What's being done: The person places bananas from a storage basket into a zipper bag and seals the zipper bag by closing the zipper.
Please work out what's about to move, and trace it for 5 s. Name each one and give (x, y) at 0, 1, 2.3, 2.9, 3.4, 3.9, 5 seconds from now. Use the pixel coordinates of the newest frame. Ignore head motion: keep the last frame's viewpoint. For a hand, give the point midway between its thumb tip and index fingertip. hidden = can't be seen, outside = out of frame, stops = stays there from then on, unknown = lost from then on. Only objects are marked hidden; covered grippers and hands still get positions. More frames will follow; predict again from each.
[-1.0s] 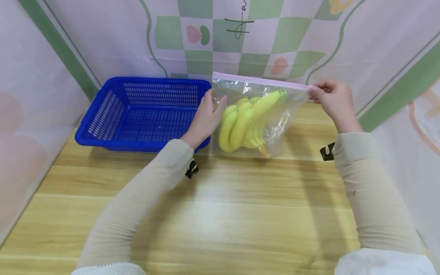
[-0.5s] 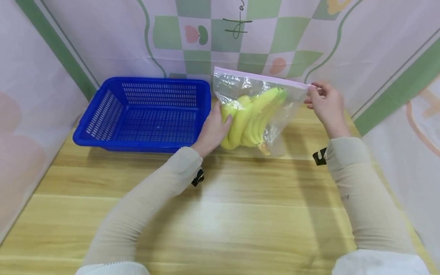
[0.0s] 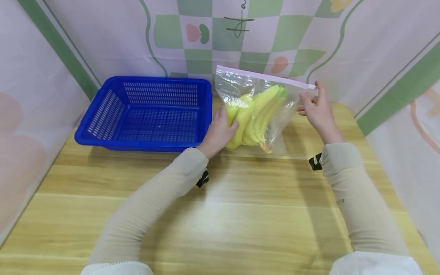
clear zipper bag of bananas: (257, 113) (257, 118) (250, 118) (251, 118) (252, 118) (258, 118) (270, 117)
left hand: (239, 111) (241, 115) (241, 118) (242, 119) (243, 119) (250, 118) (263, 117)
right hand: (319, 85) (296, 109) (283, 113) (282, 117) (282, 121) (288, 117) (300, 114)

